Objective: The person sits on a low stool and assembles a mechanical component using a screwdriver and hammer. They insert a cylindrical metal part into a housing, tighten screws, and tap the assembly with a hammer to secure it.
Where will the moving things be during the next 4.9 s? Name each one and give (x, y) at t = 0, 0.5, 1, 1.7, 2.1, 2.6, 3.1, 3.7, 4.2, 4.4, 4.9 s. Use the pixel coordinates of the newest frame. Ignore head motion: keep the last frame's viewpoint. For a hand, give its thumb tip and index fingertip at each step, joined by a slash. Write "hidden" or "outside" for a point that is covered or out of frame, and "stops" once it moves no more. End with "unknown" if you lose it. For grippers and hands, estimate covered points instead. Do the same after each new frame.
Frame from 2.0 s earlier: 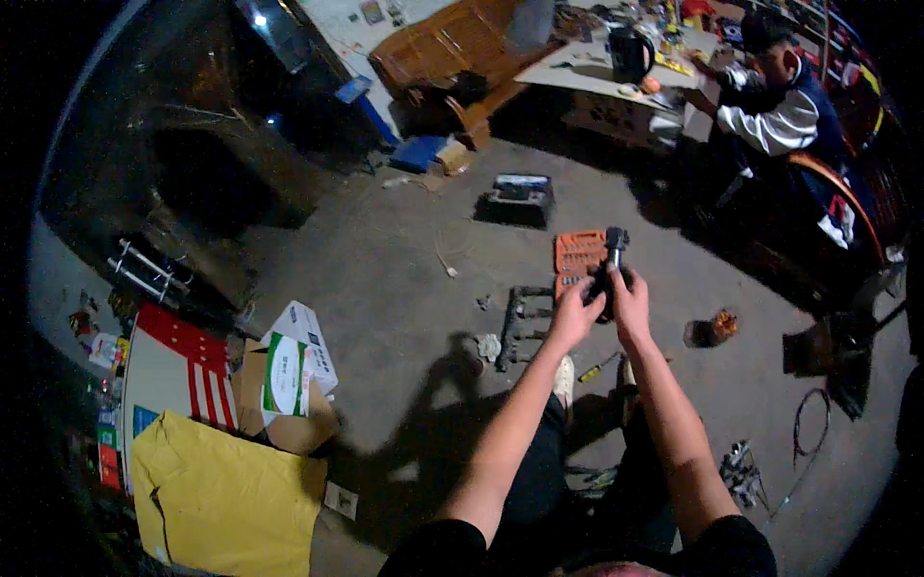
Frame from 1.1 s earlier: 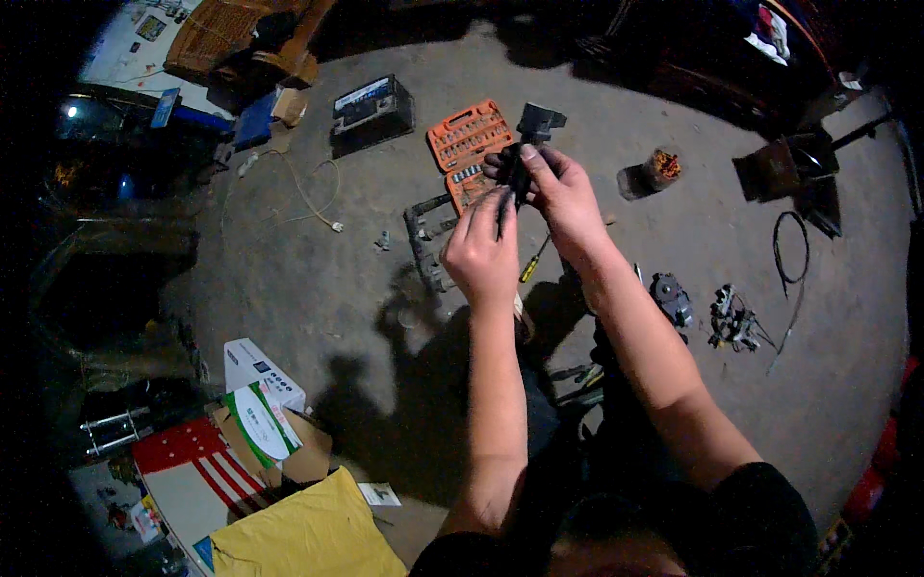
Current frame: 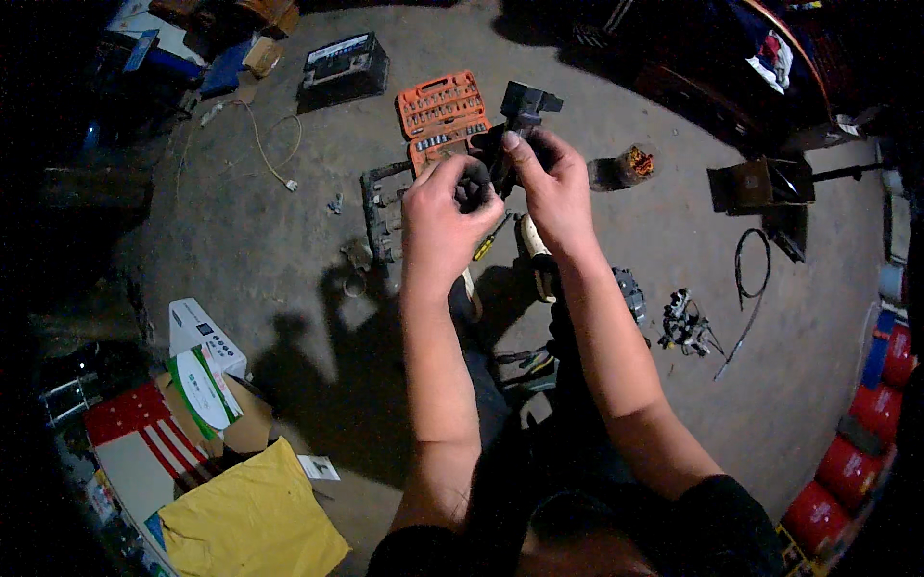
black ignition coil with metal shaft: (510, 141) (502, 150) (493, 140) (485, 154) (396, 174) (353, 199) (387, 195) (390, 223) (410, 267) (403, 259) (411, 244)
left hand: (488, 193)/(475, 170) (485, 207)/(474, 185) (481, 190)/(455, 166) (444, 168)/(448, 170) (373, 171)/(396, 156) (308, 205)/(350, 155) (350, 183)/(380, 154) (337, 198)/(365, 167) (264, 256)/(373, 186) (281, 210)/(373, 189) (296, 202)/(359, 180)
right hand: (508, 138)/(502, 141) (505, 138)/(489, 143) (518, 112)/(478, 115) (494, 124)/(470, 128) (437, 170)/(437, 182) (409, 228)/(415, 228) (408, 223)/(399, 230) (397, 255)/(388, 263) (409, 304)/(422, 306) (400, 294)/(415, 294) (418, 256)/(430, 227)

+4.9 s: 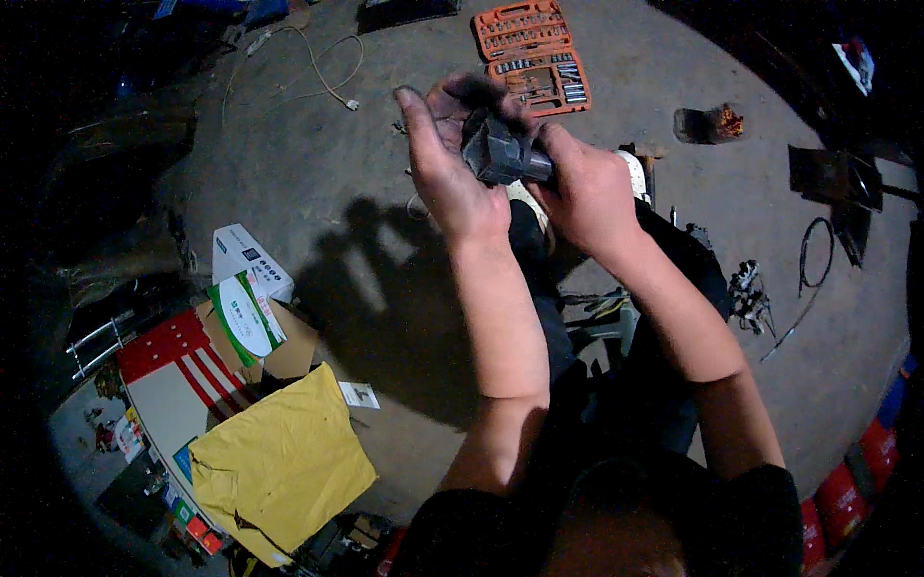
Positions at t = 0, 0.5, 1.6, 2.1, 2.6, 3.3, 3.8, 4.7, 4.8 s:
black ignition coil with metal shaft: (528, 163) (503, 207) (522, 159) (529, 148) (533, 141) (562, 128) (554, 134) (472, 135) (472, 133)
left hand: (390, 99)/(472, 80) (359, 112)/(447, 154) (426, 113)/(501, 80) (529, 113)/(515, 80) (532, 103)/(520, 78) (529, 94)/(519, 74) (518, 92)/(499, 83) (471, 107)/(475, 112) (471, 110)/(474, 115)
right hand: (526, 178)/(547, 147) (507, 227)/(509, 244) (518, 165)/(496, 160) (525, 156)/(509, 160) (528, 152)/(522, 169) (578, 105)/(547, 142) (565, 111)/(537, 140) (597, 328)/(590, 287) (604, 333)/(595, 292)

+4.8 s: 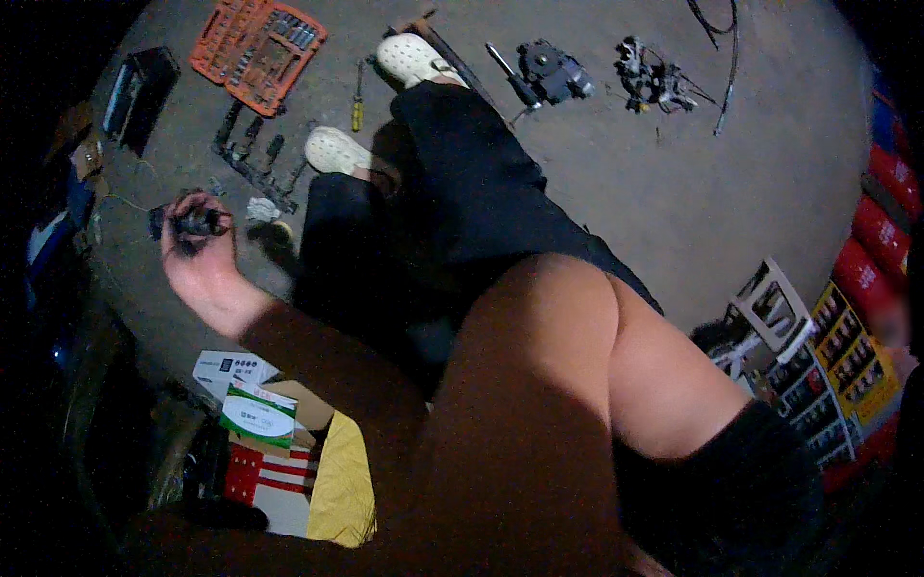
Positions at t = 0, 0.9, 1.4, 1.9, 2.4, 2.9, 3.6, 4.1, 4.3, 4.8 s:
black ignition coil with metal shaft: (193, 222) (197, 190) (192, 209) (276, 164) (333, 120) (344, 117) stops
yellow and black screwdriver: (357, 104) (357, 104) (357, 104) (357, 104) (357, 104) (357, 104) (362, 88) (358, 84) (372, 76) (347, 100)
left hand: (177, 211)/(180, 211) (179, 192)/(182, 174) (179, 208)/(182, 196) (267, 159)/(278, 158) (340, 120)/(335, 119) (348, 119)/(343, 122) (352, 120)/(352, 125) (351, 122)/(352, 126) (347, 126)/(355, 128) (342, 116)/(358, 122)
right hand: (261, 434)/(239, 394) (277, 483)/(228, 440) (428, 70)/(437, 62) (466, 59)/(477, 47) (474, 63)/(483, 54) (402, 88)/(391, 77) (383, 113)/(382, 88) (378, 99)/(388, 69) (387, 78)/(401, 71) (374, 106)/(370, 95)

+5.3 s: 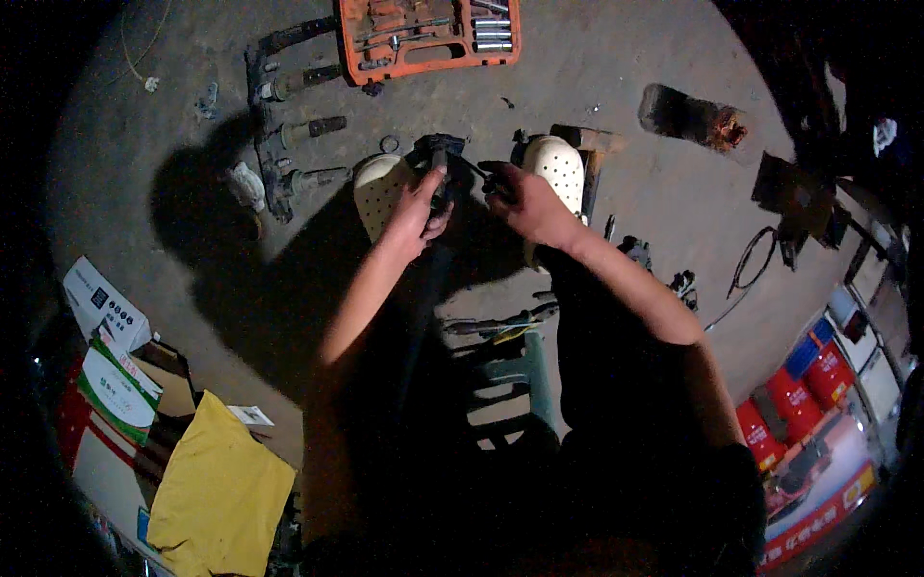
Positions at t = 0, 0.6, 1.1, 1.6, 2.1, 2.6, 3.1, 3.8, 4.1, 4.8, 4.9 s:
black ignition coil with metal shaft: (437, 170) (436, 169) (434, 187) (442, 155) (440, 154) (449, 173) (454, 194) (468, 186) (472, 184) (469, 189) (465, 196)
yellow and black screwdriver: (489, 179) (479, 166) (476, 189) (488, 188) (502, 187) (518, 187) (516, 202) (511, 191) (506, 190) (511, 191) (503, 199)
left hand: (444, 169)/(444, 184) (438, 156)/(444, 176) (444, 177)/(440, 188) (427, 189)/(422, 170) (431, 171)/(427, 145) (444, 201)/(459, 176) (456, 219)/(446, 196) (474, 177)/(476, 196) (475, 166)/(480, 181) (472, 174)/(480, 188) (473, 182)/(483, 190)
right hand: (494, 200)/(491, 173) (486, 178)/(486, 169) (483, 209)/(487, 196) (475, 433)/(460, 409) (531, 420)/(506, 400) (532, 214)/(519, 189) (521, 220)/(516, 201) (527, 214)/(512, 186) (521, 218)/(507, 191) (518, 211)/(510, 191) (512, 209)/(501, 192)

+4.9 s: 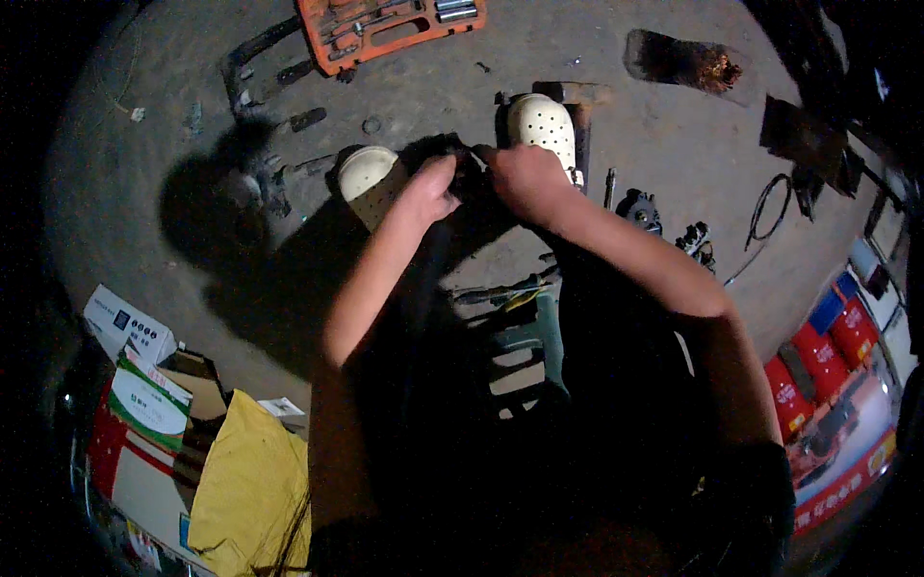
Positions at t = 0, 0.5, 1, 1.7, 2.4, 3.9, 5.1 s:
black ignition coil with metal shaft: (455, 166) (450, 162) (449, 160) (448, 162) (450, 146) stops
yellow and black screwdriver: (488, 163) (480, 177) (490, 170) (481, 160) (475, 153) (479, 139) (480, 157)
left hand: (462, 150)/(473, 157) (470, 157)/(461, 162) (470, 160)/(468, 166) (460, 158)/(463, 165) (461, 159)/(466, 162) (474, 136)/(478, 141) (475, 145)/(476, 155)
right hand: (501, 172)/(488, 156) (497, 194)/(492, 183) (491, 177)/(494, 169) (501, 178)/(492, 161) (500, 178)/(489, 153) (479, 150)/(485, 149) (496, 171)/(490, 157)

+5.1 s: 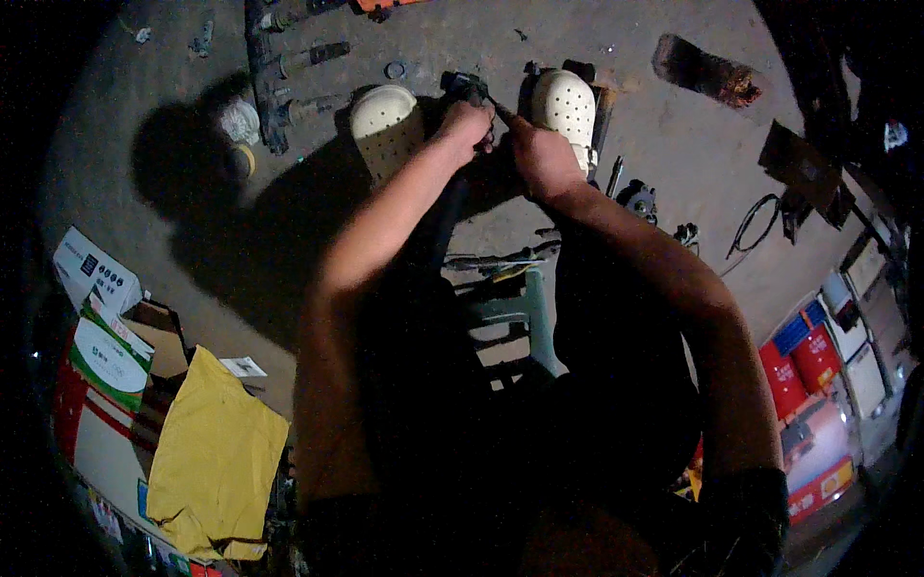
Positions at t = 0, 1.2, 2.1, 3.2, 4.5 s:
black ignition coil with metal shaft: (469, 101) (510, 92) (498, 124) (500, 140) (527, 111)
yellow and black screwdriver: (508, 118) (549, 60) stops
left hand: (495, 109)/(494, 119) (482, 102)/(493, 70) (480, 138)/(480, 136) (504, 148)/(497, 139) (494, 150)/(532, 126)
right hand: (515, 137)/(510, 123) (583, 68)/(557, 94) (518, 109)/(531, 116) (508, 131)/(510, 152) (578, 79)/(531, 73)

